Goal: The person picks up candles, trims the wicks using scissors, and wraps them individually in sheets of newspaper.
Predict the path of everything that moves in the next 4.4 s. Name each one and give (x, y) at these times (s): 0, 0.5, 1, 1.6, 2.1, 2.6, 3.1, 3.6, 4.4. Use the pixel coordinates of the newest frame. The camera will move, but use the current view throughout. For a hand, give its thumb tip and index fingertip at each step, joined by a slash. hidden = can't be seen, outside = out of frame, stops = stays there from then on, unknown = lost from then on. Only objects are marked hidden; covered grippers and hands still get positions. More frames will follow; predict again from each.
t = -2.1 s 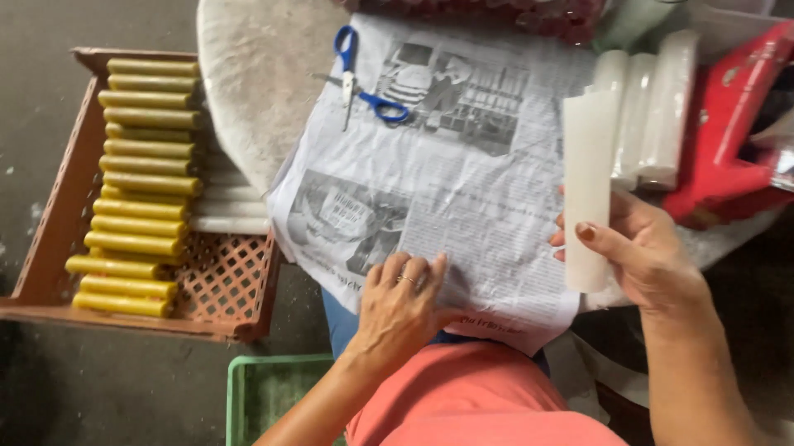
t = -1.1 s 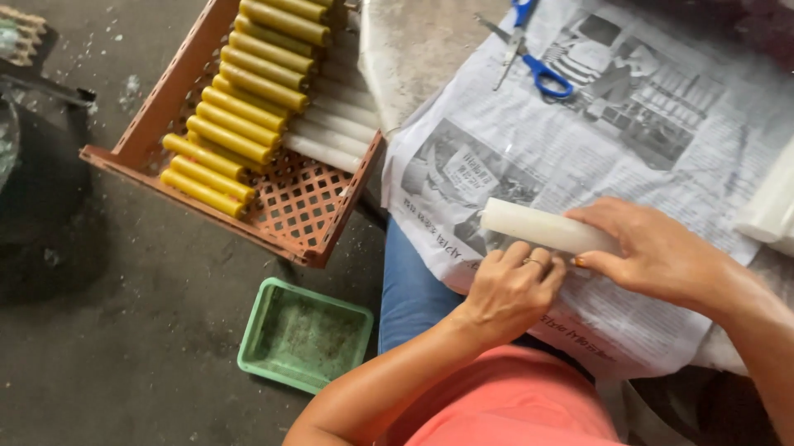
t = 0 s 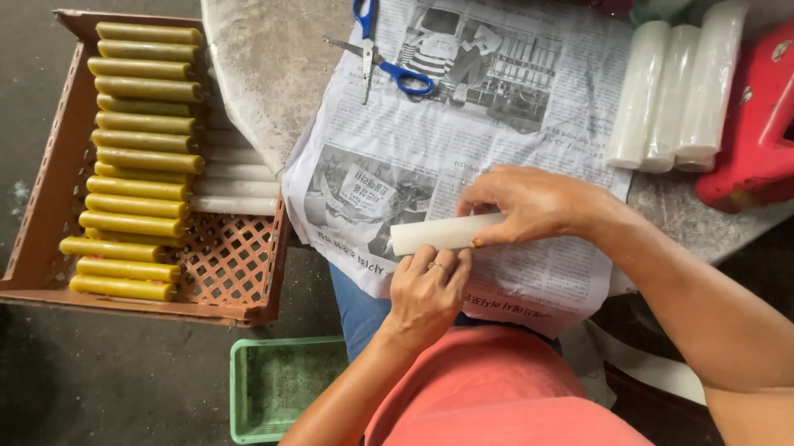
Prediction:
white candle: (457, 233) (459, 231) (462, 229) (475, 225) (485, 222) stops
clear plastic wrapping sheet: (484, 251) (477, 247) (476, 230) (475, 223) (485, 220) stops
left hand: (458, 261)/(465, 258) (456, 258)/(464, 255) (460, 243)/(464, 246) (465, 248)/(451, 211) (477, 232)/(470, 212) (472, 236)/(470, 215) stops
right hand: (474, 246)/(466, 225) (479, 243)/(465, 219) (476, 232)/(458, 220) (504, 237)/(497, 211) (503, 230)/(502, 210) outside outside outside outside

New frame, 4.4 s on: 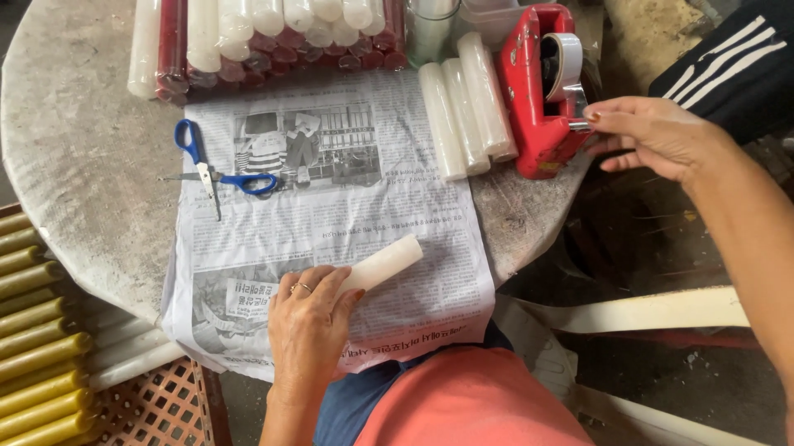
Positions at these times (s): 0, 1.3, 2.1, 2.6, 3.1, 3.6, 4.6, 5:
white candle: (365, 274) (362, 269) (363, 264) (356, 269) (345, 282) (352, 280) (362, 276) (361, 269)
clear plastic wrapping sheet: (365, 271) (362, 266) (362, 262) (355, 267) (344, 280) (353, 272) (362, 276) (361, 269)
left hand: (356, 291)/(346, 272) (353, 286)/(346, 268) (343, 275)/(344, 262) (342, 275)/(342, 263) (334, 291)/(331, 280) (348, 261)/(321, 220) (367, 288)/(339, 231) (358, 281)/(344, 253)
right hand: (588, 125)/(583, 117) (573, 143)/(575, 142) (374, 275)/(362, 259) (389, 275)/(381, 242) (367, 287)/(359, 262) (382, 284)/(359, 248) (387, 270)/(369, 223) (386, 272)/(382, 252)

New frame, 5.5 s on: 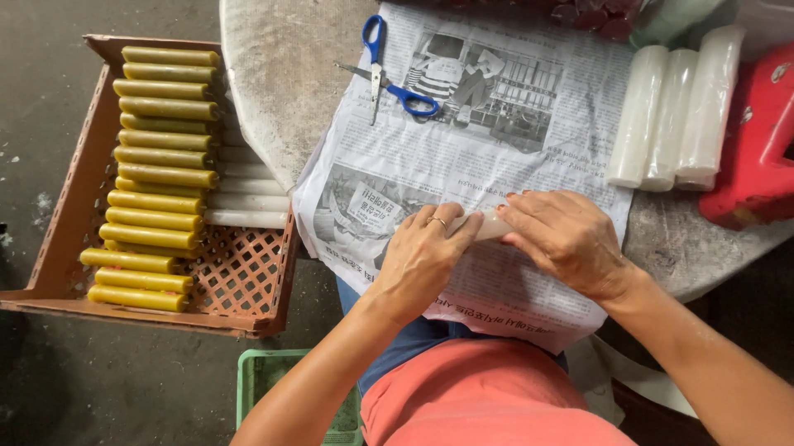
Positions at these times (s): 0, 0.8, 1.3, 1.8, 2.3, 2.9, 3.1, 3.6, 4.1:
white candle: (481, 227) (498, 221) (501, 224) (500, 218) (490, 216) (484, 212) (486, 207) (486, 210) (494, 203)
left hand: (467, 241)/(473, 224) (461, 235)/(487, 217) (461, 231)/(491, 217) (480, 232)/(488, 215) (473, 244)/(483, 228) (461, 241)/(475, 229) (454, 235)/(469, 209) (461, 248)/(463, 204) (480, 236)/(474, 192)
right hand: (502, 236)/(501, 212) outside outside (737, 217)/(744, 219) (532, 225)/(527, 240) (495, 218)/(510, 236) (496, 222)/(508, 227) (494, 241)/(499, 228) (494, 227)/(488, 227)

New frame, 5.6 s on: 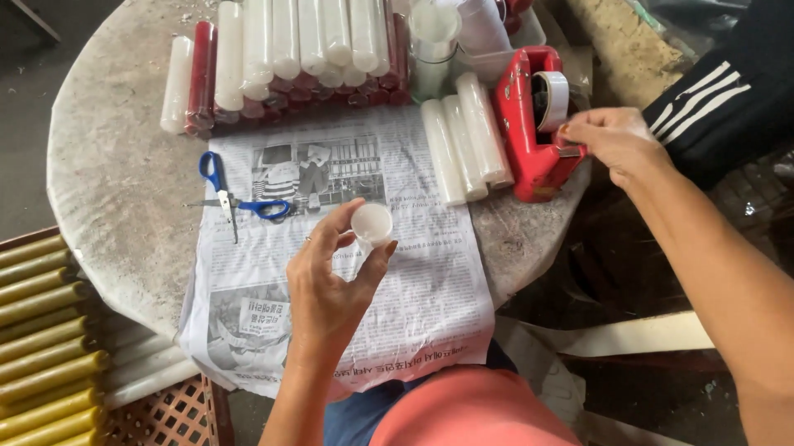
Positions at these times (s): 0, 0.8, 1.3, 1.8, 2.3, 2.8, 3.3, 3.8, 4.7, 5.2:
white candle: (372, 230) (375, 227) (374, 231) (366, 229) (359, 212) (356, 210) (387, 227) (387, 226) (375, 215) (372, 216)
piece of clear tape: hidden hidden hidden (483, 215) (370, 183) (360, 160) (385, 209) hidden hidden hidden
left hand: (391, 247)/(359, 206) (391, 239)/(360, 203) (389, 245)/(360, 208) (380, 242)/(350, 204) (372, 216)/(344, 177) (374, 206)/(347, 173) (414, 239)/(382, 200) (406, 242)/(384, 202) (385, 225)/(361, 205) (381, 218)/(355, 203)
right hand: (560, 132)/(561, 132) (539, 193)/(538, 192) (544, 194)/(543, 191) (500, 215)/(492, 214) (401, 196)/(374, 204) (383, 186)/(366, 189) (381, 192)/(393, 168) (411, 175)/(409, 163) (582, 117)/(589, 115) (575, 173)/(572, 180)

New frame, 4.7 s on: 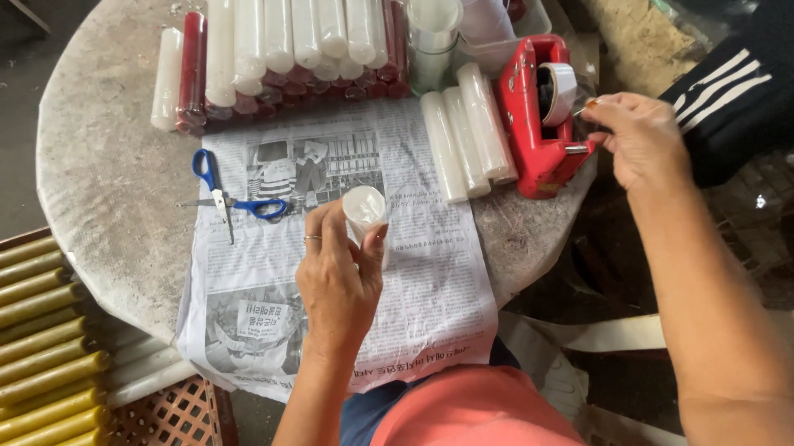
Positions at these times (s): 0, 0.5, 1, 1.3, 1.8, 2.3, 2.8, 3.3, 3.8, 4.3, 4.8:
white candle: (367, 219) (364, 220) (363, 213) (361, 213) (357, 210) (404, 226) (404, 239) (403, 192) (380, 208) (373, 208) (345, 201)
piece of clear tape: hidden hidden (484, 188) (380, 195) (370, 172) (400, 207) hidden hidden hidden hidden hidden
left hand: (377, 230)/(352, 209) (374, 222)/(346, 206) (384, 223)/(342, 209) (395, 216)/(346, 194) (392, 222)/(349, 185) (432, 241)/(393, 197) (425, 254)/(398, 212) (371, 290)/(352, 253) (405, 228)/(347, 183) (401, 219)/(363, 188) (379, 230)/(317, 176)
right hand: (586, 109)/(593, 107) (578, 168)/(575, 175) (501, 202)/(490, 207) (414, 213)/(399, 223) (389, 182)/(378, 198) (389, 193)/(409, 163) (407, 197)/(396, 178) (389, 228)/(384, 195) (368, 231)/(379, 207) (581, 143)/(571, 134) (349, 232)/(345, 212)

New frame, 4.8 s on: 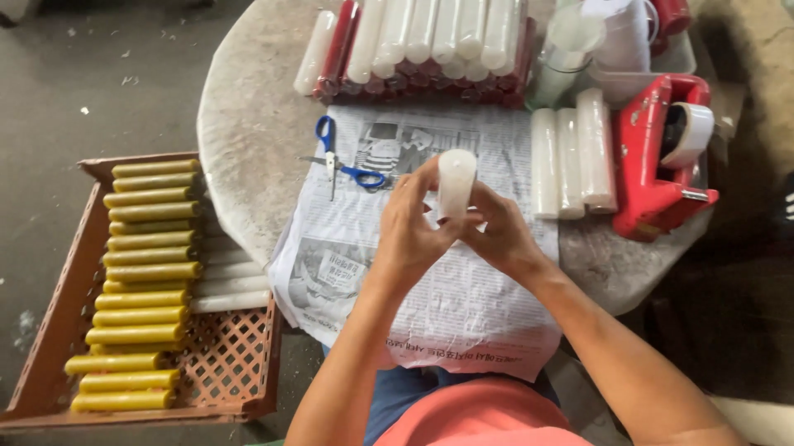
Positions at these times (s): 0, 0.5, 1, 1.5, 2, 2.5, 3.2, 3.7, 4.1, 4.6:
white candle: (455, 186) (456, 192) (467, 198) (471, 201) (473, 200) (473, 199) (464, 187) (464, 187) (485, 199) (488, 220)
piece of clear tape: hidden hidden hidden hidden hidden hidden (496, 151) (483, 140) (492, 182) (478, 175)
left hand: (481, 220)/(441, 156) (440, 189)/(444, 151) (483, 212)/(461, 163) (486, 216)/(470, 178) (484, 212)/(470, 175) (484, 213)/(469, 172) (474, 192)/(463, 151) (488, 195)/(464, 150) (505, 210)/(491, 173) (502, 245)/(464, 152)
right hand: (447, 216)/(449, 198) (440, 223)/(447, 200) (672, 175)/(651, 162) (705, 163)/(713, 163) (693, 231)/(686, 235) (625, 217)/(616, 219) (522, 174)/(495, 180) (508, 167)/(485, 164) (493, 185)/(516, 152) (477, 183)/(482, 163)

